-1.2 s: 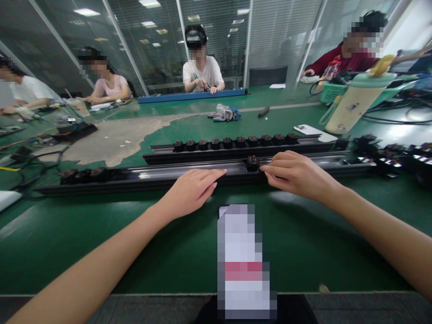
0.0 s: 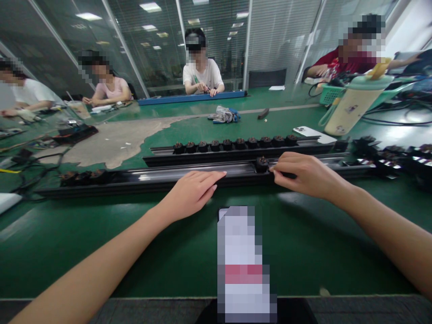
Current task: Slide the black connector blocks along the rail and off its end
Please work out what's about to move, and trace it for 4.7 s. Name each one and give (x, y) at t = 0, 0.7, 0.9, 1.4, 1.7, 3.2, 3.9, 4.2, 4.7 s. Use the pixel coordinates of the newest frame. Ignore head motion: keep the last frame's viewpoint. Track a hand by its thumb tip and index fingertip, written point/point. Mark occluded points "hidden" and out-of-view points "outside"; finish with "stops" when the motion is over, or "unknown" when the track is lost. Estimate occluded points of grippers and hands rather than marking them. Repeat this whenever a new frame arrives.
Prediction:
black round connector block: (262, 165) (265, 165) (265, 164) (270, 164) (272, 163) (283, 163) (286, 162) (289, 162) (293, 161)
right hand: (275, 175)/(279, 181) (279, 174)/(280, 178) (279, 175)/(279, 179) (282, 172)/(287, 177) (281, 170)/(289, 175) (290, 170)/(303, 174) (275, 165)/(279, 148) (277, 163)/(279, 159) (280, 162)/(282, 158)

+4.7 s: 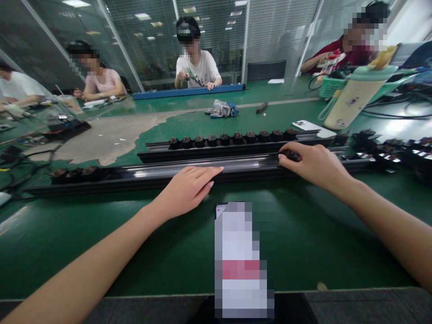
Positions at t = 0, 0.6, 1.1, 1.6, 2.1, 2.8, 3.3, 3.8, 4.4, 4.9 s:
black round connector block: (292, 156) (295, 155) (297, 154) (298, 154) (300, 153) (302, 154) (302, 153) (305, 153) stops
right hand: (279, 157)/(281, 153) (277, 158)/(280, 155) (281, 158)/(284, 154) (282, 157)/(284, 154) (284, 157)/(286, 154) (286, 157)/(288, 154) (286, 157)/(288, 154) (288, 157)/(291, 153) stops

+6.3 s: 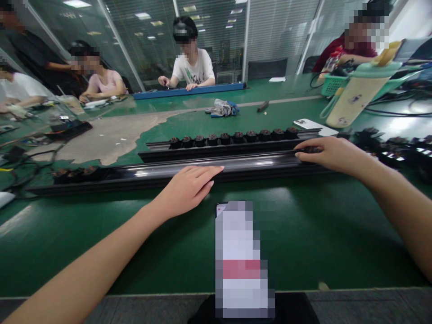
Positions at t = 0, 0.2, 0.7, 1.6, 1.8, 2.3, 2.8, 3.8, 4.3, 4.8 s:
black round connector block: (313, 150) (317, 149) (317, 150) (324, 149) (323, 150) (322, 150) (324, 149) (332, 149) (338, 148) (344, 148)
right hand: (297, 155)/(298, 151) (299, 155)/(301, 152) (300, 155)/(301, 151) (306, 155)/(309, 151) (305, 154)/(309, 151) (304, 155)/(311, 151) (307, 155)/(311, 150) (314, 154)/(321, 150) unknown

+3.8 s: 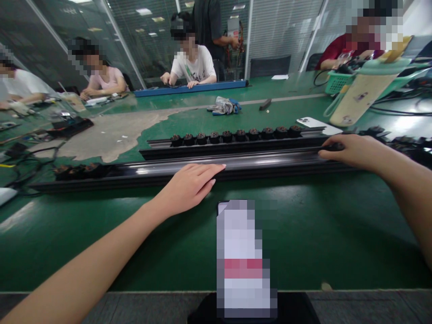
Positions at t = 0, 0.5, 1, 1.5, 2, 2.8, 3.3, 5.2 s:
black round connector block: (335, 148) (341, 147) (347, 146) (348, 146) (349, 146) (351, 145) (351, 145) hidden

